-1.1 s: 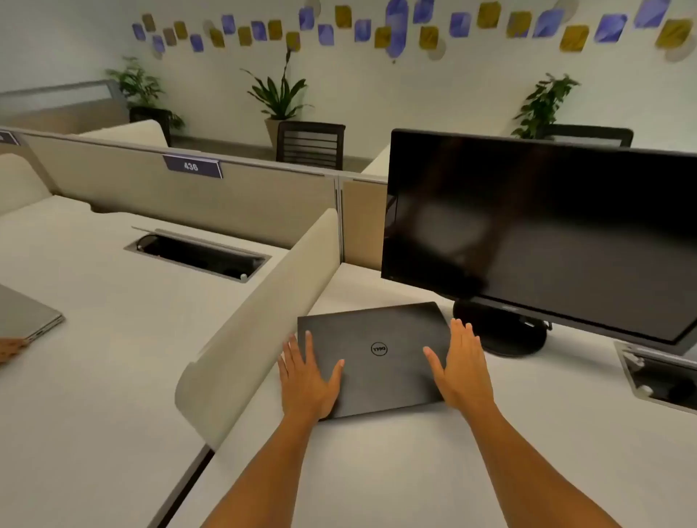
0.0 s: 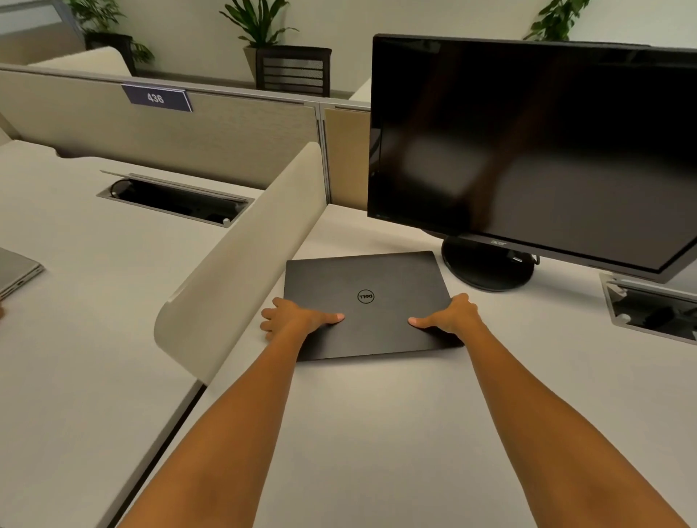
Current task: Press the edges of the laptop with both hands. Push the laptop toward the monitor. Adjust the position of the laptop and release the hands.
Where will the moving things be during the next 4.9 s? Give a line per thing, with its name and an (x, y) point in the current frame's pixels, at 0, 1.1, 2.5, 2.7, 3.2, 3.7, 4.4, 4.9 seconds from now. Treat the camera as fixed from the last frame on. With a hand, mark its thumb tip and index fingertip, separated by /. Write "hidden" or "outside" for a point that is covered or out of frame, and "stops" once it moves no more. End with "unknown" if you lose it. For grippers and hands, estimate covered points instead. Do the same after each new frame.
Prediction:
dark gray Dell laptop: (368, 304) (446, 449) (470, 502) (471, 500) (471, 503) (477, 526) outside outside
left hand: (341, 317)/(277, 305) (401, 460)/(317, 398) (424, 502)/(347, 423) (407, 478)/(355, 419) (413, 514)/(360, 407) outside/(362, 423) outside/(364, 431) outside/(366, 424)
right hand: (410, 323)/(457, 305) outside/(546, 466) outside/(609, 519) outside/(605, 495) outside/(617, 506) outside outside outside

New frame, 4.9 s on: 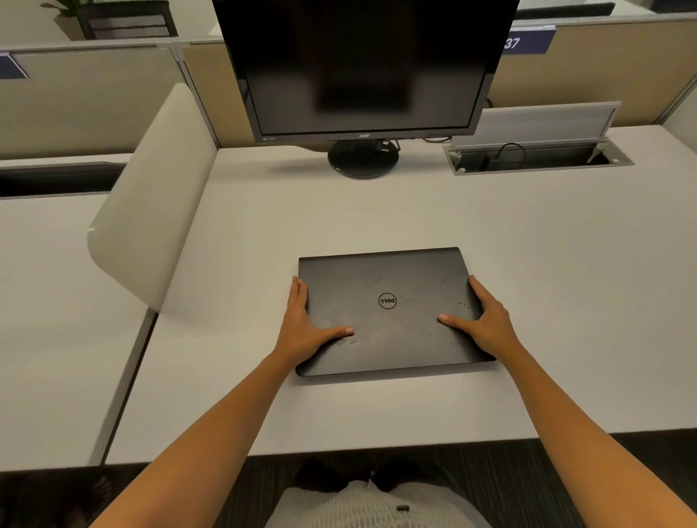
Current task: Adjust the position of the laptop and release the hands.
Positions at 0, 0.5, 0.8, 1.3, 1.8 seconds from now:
left hand: (353, 328)/(299, 278) (353, 328)/(300, 276) (352, 327)/(299, 276) (350, 325)/(298, 279) (344, 313)/(311, 279)

